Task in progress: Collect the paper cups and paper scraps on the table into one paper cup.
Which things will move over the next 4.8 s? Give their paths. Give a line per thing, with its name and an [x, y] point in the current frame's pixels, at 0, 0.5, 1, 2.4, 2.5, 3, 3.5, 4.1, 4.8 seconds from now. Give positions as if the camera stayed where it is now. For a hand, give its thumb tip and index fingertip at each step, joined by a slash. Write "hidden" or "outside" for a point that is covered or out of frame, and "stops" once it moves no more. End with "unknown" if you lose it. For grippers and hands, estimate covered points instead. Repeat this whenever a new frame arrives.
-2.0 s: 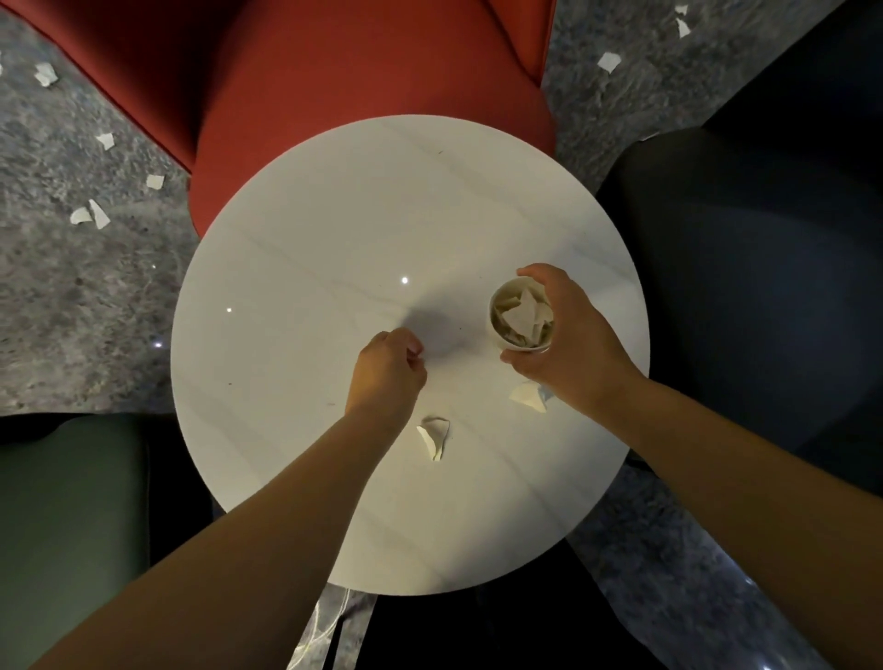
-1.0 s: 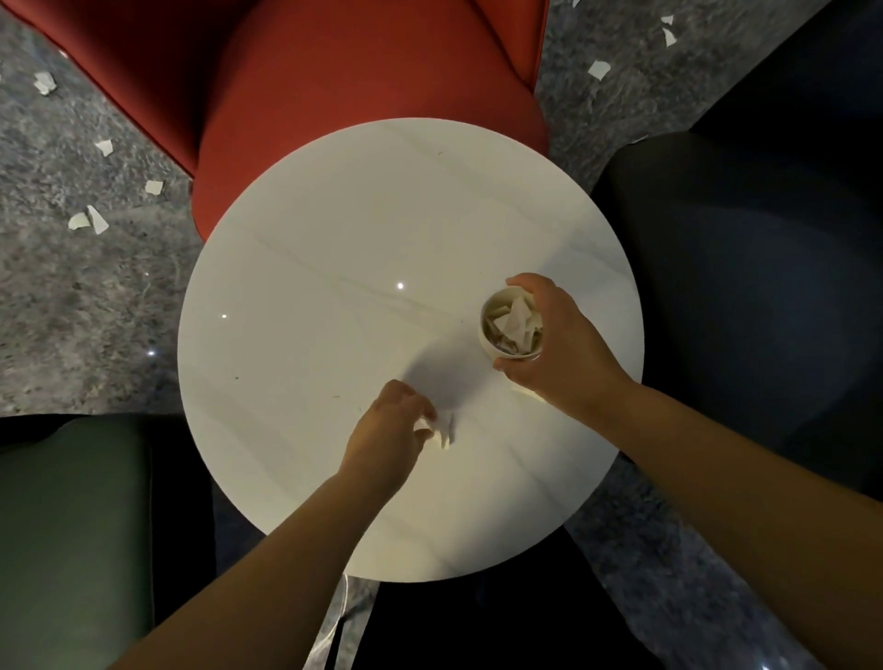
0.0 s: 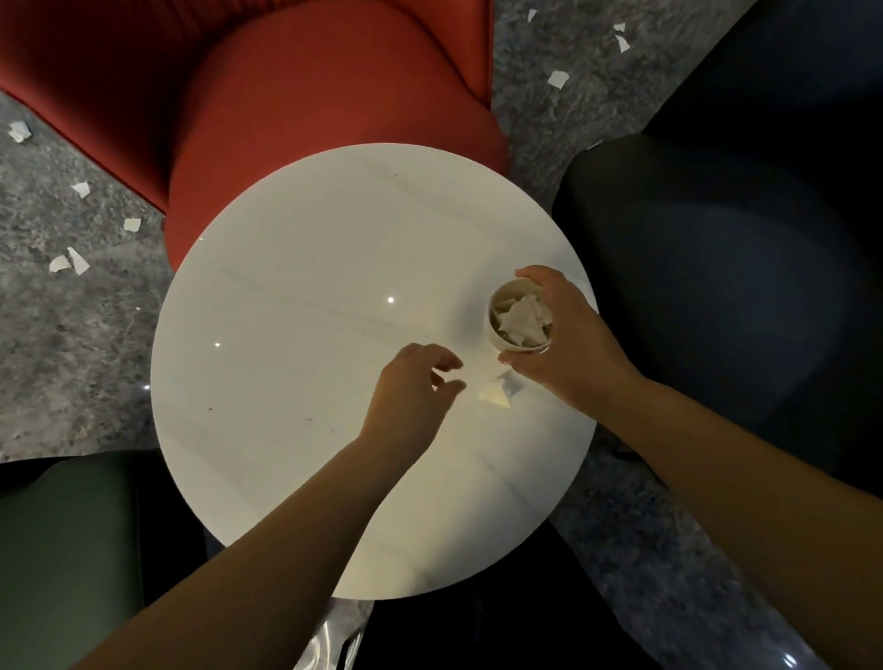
paper cup stack holding scraps: [520, 316] [548, 326] [541, 323] [378, 340] [348, 346] [115, 417] outside outside outside
left hand: [462, 379]/[457, 363] [489, 392]/[494, 381] [509, 416]/[500, 389] [256, 432]/[245, 412] [222, 461]/[208, 441] [23, 540]/[22, 494] outside outside outside
right hand: [492, 353]/[514, 273] [522, 363]/[543, 283] [516, 361]/[534, 281] [372, 395]/[352, 304] [343, 402]/[323, 306] [99, 477]/[96, 369] outside outside outside

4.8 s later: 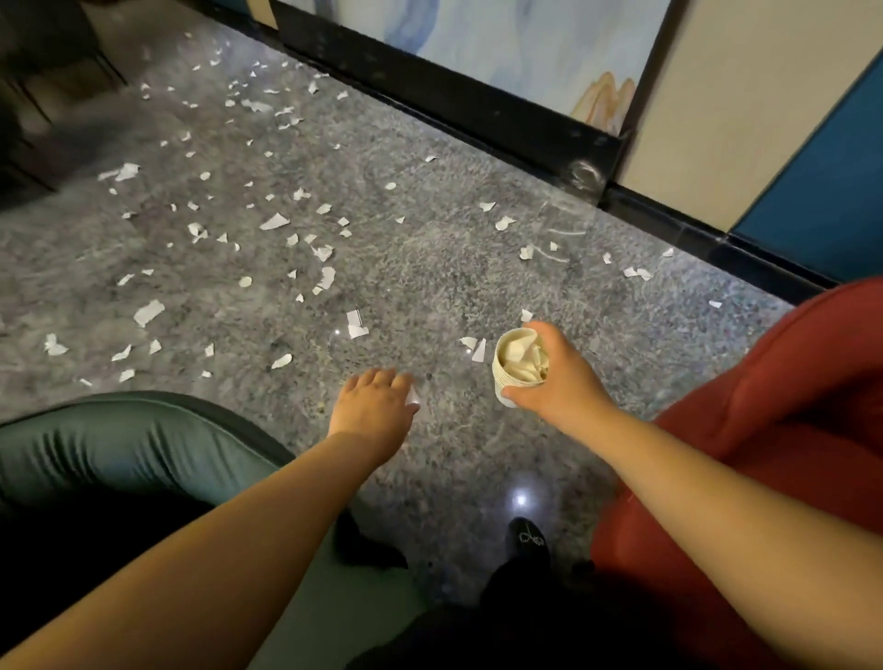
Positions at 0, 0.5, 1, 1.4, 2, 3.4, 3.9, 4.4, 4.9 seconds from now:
paper cup stack holding scraps: [520, 361] [491, 240] [354, 149] [305, 101] [218, 54] outside outside outside outside
left hand: [418, 396]/[410, 367] [407, 304]/[393, 286] [288, 224]/[277, 220] [251, 161]/[239, 156] [181, 109]/[171, 112] [62, 6]/[56, 8] outside outside outside
right hand: [502, 391]/[520, 329] [480, 265]/[485, 214] [348, 172]/[347, 129] [302, 120]/[298, 85] [218, 68]/[209, 41] outside outside outside outside

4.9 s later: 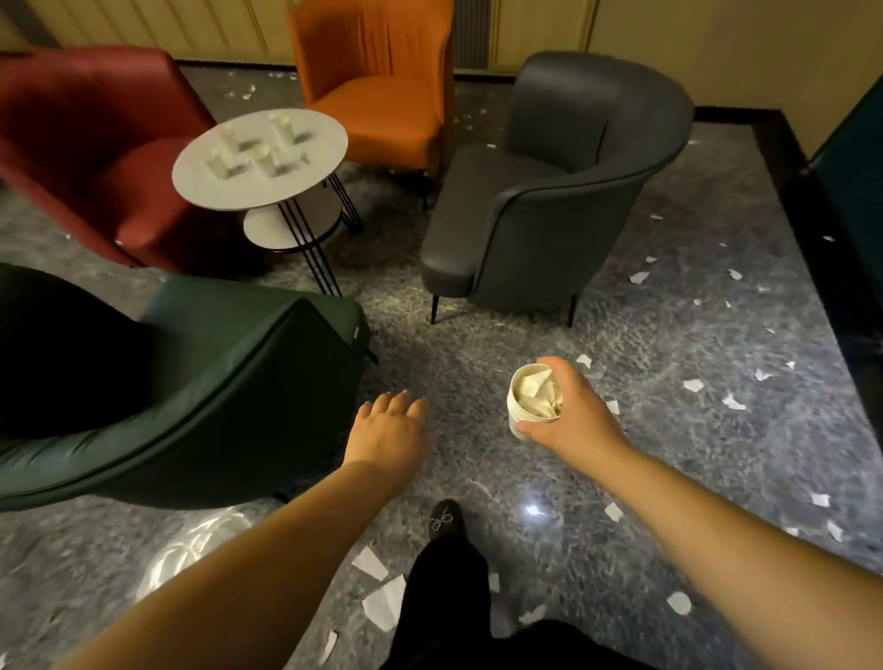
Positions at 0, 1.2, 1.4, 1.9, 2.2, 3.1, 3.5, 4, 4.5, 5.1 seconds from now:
paper cup stack holding scraps: [535, 395] [409, 117] [378, 113] [317, 97] [307, 93] [280, 104] [273, 111] [263, 115] [263, 114] [275, 112]
empty white paper cup: [262, 160] [262, 160] [262, 160] [262, 160] [262, 160] [262, 160] [240, 137] [203, 140] [208, 129] [226, 130]
left hand: [431, 426]/[424, 392] [354, 158]/[343, 154] [325, 158]/[314, 152] [274, 143]/[260, 140] [265, 141]/[252, 137] [271, 161]/[253, 143] [248, 140]/[232, 126] [212, 144]/[194, 130] [219, 131]/[203, 121] [237, 136]/[222, 122]
right hand: [514, 426]/[535, 361] [404, 133]/[402, 101] [375, 129]/[370, 99] [314, 110]/[311, 84] [303, 105]/[301, 83] [278, 114]/[274, 97] [269, 120]/[270, 105] [258, 126]/[260, 108] [256, 125]/[262, 108] [266, 122]/[275, 105]

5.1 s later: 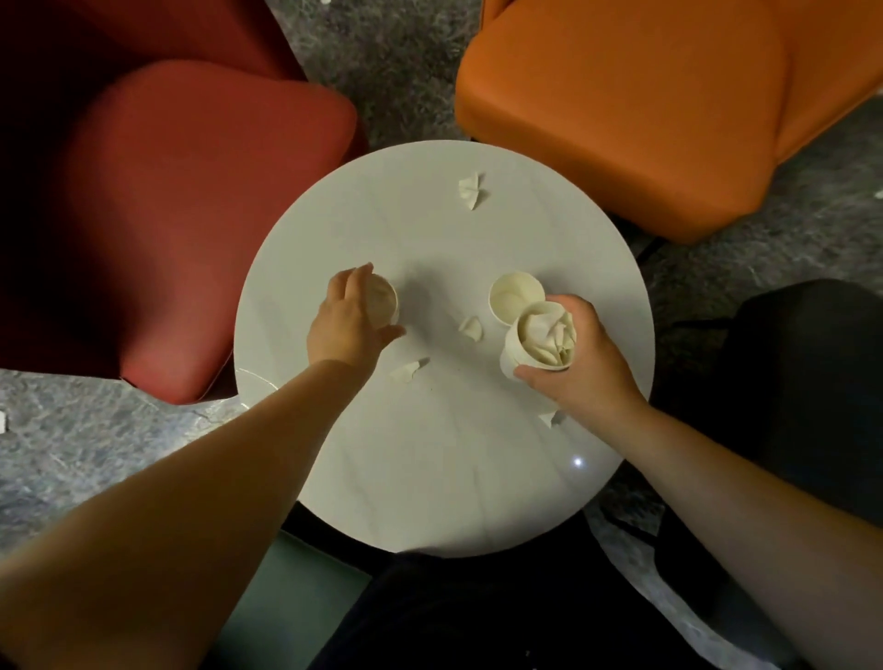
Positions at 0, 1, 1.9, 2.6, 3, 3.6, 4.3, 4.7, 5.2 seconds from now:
paper cup stack holding scraps: [542, 338] [641, 262] [527, 295] [528, 296] [528, 297] [548, 294] [563, 291] stops
empty white paper cup: [378, 301] [521, 304] hidden hidden hidden hidden hidden hidden hidden
small white paper scrap: [407, 369] [407, 369] hidden hidden [441, 324] hidden hidden hidden hidden
curled white paper scrap: [470, 329] [470, 329] [470, 329] [470, 329] [470, 329] [470, 329] [511, 272] [556, 281] hidden
left hand: [404, 328]/[366, 265] [516, 348]/[476, 273] [406, 367]/[397, 371] [426, 386]/[406, 358] [434, 320]/[445, 324] [449, 292]/[459, 282] [498, 262]/[509, 269] [566, 270]/[546, 261] [563, 290]/[543, 269]
right hand: [513, 371]/[543, 304] [604, 302]/[645, 216] [508, 333]/[522, 258] [510, 334]/[525, 260] [510, 334]/[525, 255] [529, 330]/[549, 258] [538, 332]/[562, 254] [536, 327]/[562, 251] [535, 333]/[558, 262]

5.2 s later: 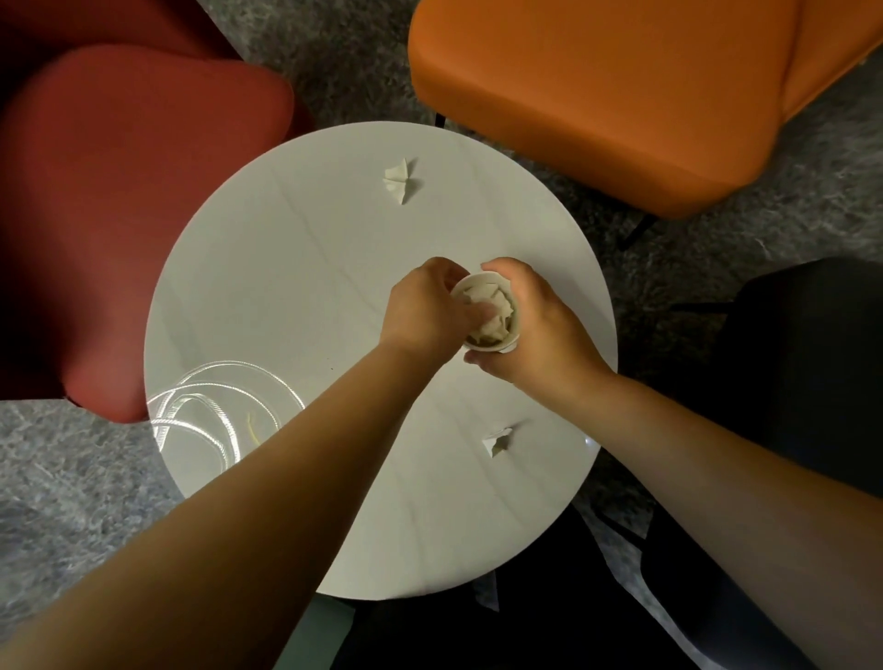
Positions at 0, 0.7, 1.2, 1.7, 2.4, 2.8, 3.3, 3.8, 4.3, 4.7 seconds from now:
paper cup stack holding scraps: [487, 312] [504, 312] [524, 327] [503, 314] [495, 253] [506, 246] [516, 273] [506, 331] [533, 458] [579, 278]
pointed white paper scrap: [495, 441] [495, 441] [495, 438] [468, 300] hidden hidden hidden hidden hidden hidden
crumpled white paper scrap: [397, 181] [397, 181] [397, 181] [397, 181] [397, 181] [402, 197] [503, 236] [500, 322] hidden hidden
left hand: [492, 303]/[469, 278] [432, 348]/[428, 338] [497, 435]/[490, 441] [458, 300]/[460, 295] [398, 205]/[379, 181] [400, 195]/[405, 191] [504, 260]/[510, 233] [532, 298]/[446, 249] [558, 443]/[522, 403] [418, 316]/[349, 270]
right hand: [460, 355]/[482, 270] [485, 356]/[507, 270] [497, 373]/[523, 284] [481, 360]/[502, 271] [470, 301]/[492, 210] [482, 292]/[505, 206] [484, 319]/[499, 228] [487, 390]/[482, 286] [504, 511]/[511, 428] [554, 346]/[563, 219]

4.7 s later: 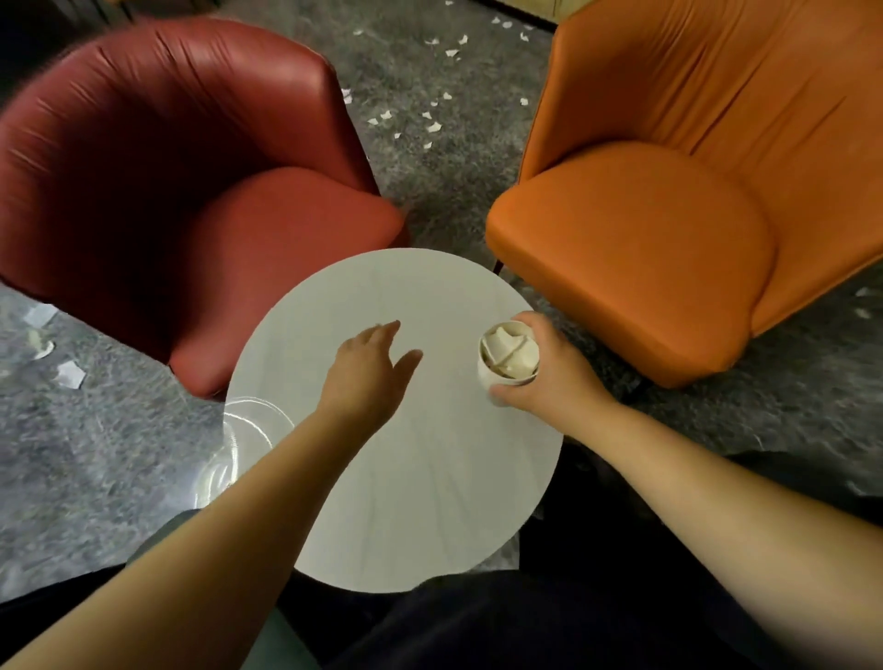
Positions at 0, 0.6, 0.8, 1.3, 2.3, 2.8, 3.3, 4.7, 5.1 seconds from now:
paper cup stack holding scraps: [508, 355] [570, 220] [579, 207] [605, 147] outside outside outside outside outside
left hand: [418, 347]/[393, 318] [486, 324]/[452, 306] [492, 304]/[460, 289] [519, 215]/[492, 199] [485, 72]/[467, 65] [394, 10]/[387, 9] outside outside outside
right hand: [486, 389]/[506, 323] [564, 253]/[558, 198] [572, 240]/[568, 183] [595, 180]/[598, 124] [550, 25]/outside outside outside outside outside

